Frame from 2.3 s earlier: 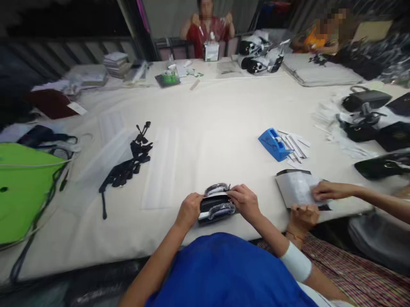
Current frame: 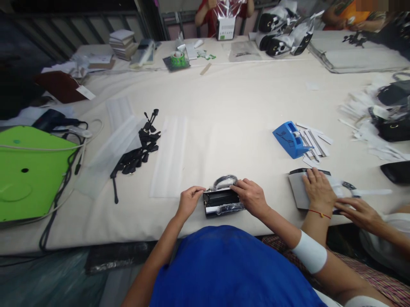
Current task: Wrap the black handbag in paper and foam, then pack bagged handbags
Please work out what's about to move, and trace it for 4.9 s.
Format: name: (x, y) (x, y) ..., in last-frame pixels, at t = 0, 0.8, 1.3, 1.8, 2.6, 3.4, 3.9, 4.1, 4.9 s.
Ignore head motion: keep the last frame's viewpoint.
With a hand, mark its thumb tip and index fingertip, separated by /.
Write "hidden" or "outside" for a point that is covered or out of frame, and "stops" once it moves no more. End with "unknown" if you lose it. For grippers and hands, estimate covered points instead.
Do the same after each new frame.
black handbag with wrapped handles: (224, 200) (224, 201) (227, 204) (237, 208) (239, 209) (242, 211) stops
white paper strip: (219, 189) (221, 190) (223, 190) (241, 186) (243, 185) (244, 191) (248, 193) stops
left hand: (203, 191)/(205, 190) (206, 193)/(208, 193) (207, 190)/(207, 188) (241, 191)/(249, 184) (239, 190)/(241, 191) (237, 190)/(238, 192) (238, 195)/(243, 195) (237, 198)/(245, 197) (242, 197)/(244, 196)
right hand: (238, 189)/(230, 188) (236, 189)/(232, 191) (243, 191)/(238, 187) (252, 192)/(249, 182) (250, 192)/(242, 181) (255, 194)/(247, 179) (256, 189)/(251, 188) (252, 196)/(251, 192) (250, 202)/(248, 192)

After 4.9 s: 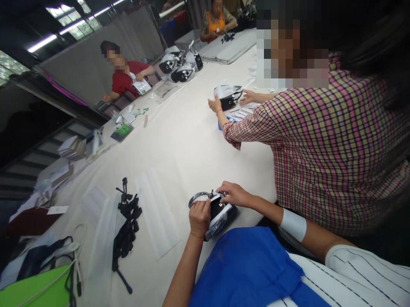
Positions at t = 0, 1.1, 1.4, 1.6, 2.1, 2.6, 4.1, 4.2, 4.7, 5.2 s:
black handbag with wrapped handles: (220, 214) (217, 217) (217, 216) (216, 215) (215, 216) (215, 217) (216, 215) (214, 215) (211, 220) (211, 218)
white paper strip: (215, 198) (208, 201) (212, 200) (211, 199) (211, 196) (210, 197) (210, 199) (206, 205) (202, 211) (203, 207)
left hand: (209, 204)/(212, 201) (208, 207)/(212, 205) (206, 206)/(210, 204) (205, 205)/(209, 204) (204, 203)/(207, 206) (206, 203)/(208, 209) (203, 212)/(207, 207) (197, 225)/(201, 216) (191, 228)/(194, 225) (191, 223)/(194, 219)
right hand: (222, 201)/(216, 194) (211, 201)/(205, 199) (214, 196)/(206, 190) (217, 194)/(215, 194) (218, 196)/(217, 195) (217, 198)/(217, 197) (215, 193)/(213, 195) (215, 195)/(215, 196) (213, 195)/(215, 197) (211, 192)/(212, 194)

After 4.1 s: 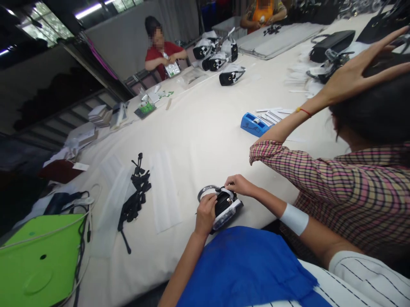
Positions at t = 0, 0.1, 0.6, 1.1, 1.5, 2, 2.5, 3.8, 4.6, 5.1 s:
black handbag with wrapped handles: (225, 208) (222, 207) (218, 211) (219, 209) (220, 210) (217, 207) (218, 209) (215, 211) (213, 209) (211, 210)
white paper strip: (222, 191) (217, 195) (212, 200) (212, 197) (215, 199) (211, 192) (213, 196) (206, 200) stops
left hand: (213, 202)/(218, 198) (205, 212)/(211, 205) (198, 212)/(201, 211) (198, 208)/(201, 206) (203, 209)/(205, 204) (201, 199)/(202, 199) (202, 205)/(204, 203) (200, 204)/(201, 204) (197, 207)/(195, 199) (195, 204)/(199, 204)
right hand: (227, 187)/(225, 188) (227, 188)/(226, 190) (226, 189)/(226, 191) (223, 185)/(223, 187) (229, 191)/(229, 192) (225, 187)/(224, 190) (224, 194)/(219, 187) (212, 198)/(213, 198) (213, 196)/(215, 198) (209, 199)/(216, 200)

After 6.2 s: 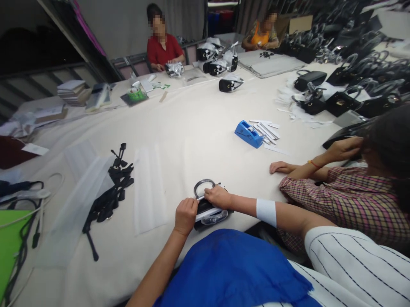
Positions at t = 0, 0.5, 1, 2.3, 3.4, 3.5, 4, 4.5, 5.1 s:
black handbag with wrapped handles: (211, 211) (215, 210) (219, 211) (222, 209) (224, 211) (224, 211) (224, 212) (224, 212) (219, 212)
white paper strip: (202, 199) (207, 195) (216, 195) (219, 195) (223, 195) (223, 195) (223, 197) (223, 198) (218, 197)
left hand: (197, 201)/(196, 204) (203, 199)/(209, 196) (208, 199)/(211, 201) (210, 202)/(215, 197) (217, 201)/(217, 197) (217, 202)/(217, 197) (215, 204)/(218, 199) (216, 203)/(219, 199) (213, 199)/(217, 198)
right hand: (208, 197)/(208, 197) (211, 196)/(211, 199) (225, 191)/(220, 190) (228, 194)/(224, 194) (232, 193)/(227, 192) (232, 194)/(228, 193) (233, 198)/(228, 197) (230, 197)/(227, 196) (224, 199)/(226, 197)

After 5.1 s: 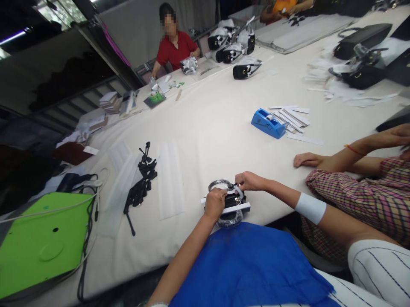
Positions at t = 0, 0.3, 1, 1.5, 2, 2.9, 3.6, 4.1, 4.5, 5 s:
white paper strip: (229, 191) (230, 188) (221, 194) (223, 192) (227, 192) (226, 196) (225, 192) stops
left hand: (225, 193)/(229, 192) (224, 190)/(228, 189) (205, 201)/(206, 197) (206, 200)/(210, 196) (209, 198)/(214, 193) (209, 201)/(213, 196) (211, 195)/(211, 195) (212, 192)/(211, 196) (211, 190)/(212, 191) (213, 193)/(212, 197)
right hand: (235, 193)/(238, 191) (233, 189)/(238, 188) (237, 192)/(237, 190) (242, 189)/(238, 188) (247, 188)/(241, 189) (247, 195)/(241, 194) (241, 191)/(239, 192) (237, 188)/(242, 193) (239, 185)/(238, 189) (240, 189)/(245, 193)

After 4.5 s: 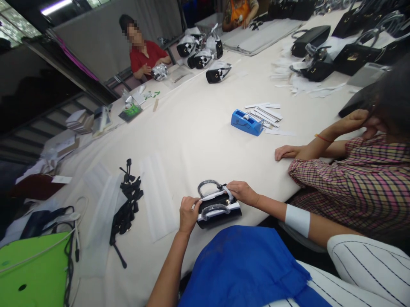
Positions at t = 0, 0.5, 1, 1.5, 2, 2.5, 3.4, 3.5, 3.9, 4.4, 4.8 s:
black handbag with wrapped handles: (218, 209) (219, 211) (218, 212) (216, 218) (214, 219) (213, 219) (214, 217) stops
white paper strip: (213, 196) (215, 199) (214, 200) (210, 205) (205, 206) (205, 206) (208, 204) (209, 203) (210, 206) (209, 202) (209, 200)
left hand: (200, 201)/(201, 202) (202, 204)/(202, 208) (202, 205)/(201, 211) (201, 208)/(200, 216) (200, 208)/(198, 214) (199, 208)/(198, 214) (199, 207)/(199, 213) (199, 207)/(199, 213) (198, 210)/(199, 216) (199, 206)/(198, 212) (199, 203)/(197, 208)
right hand: (226, 190)/(226, 194) (228, 194)/(234, 196) (231, 193)/(227, 194) (220, 208)/(219, 205) (215, 206)/(216, 206) (212, 206)/(216, 204) (218, 198)/(217, 194) (217, 198)/(217, 195) (219, 205)/(218, 196) (219, 199)/(219, 196) (220, 196)/(217, 189)

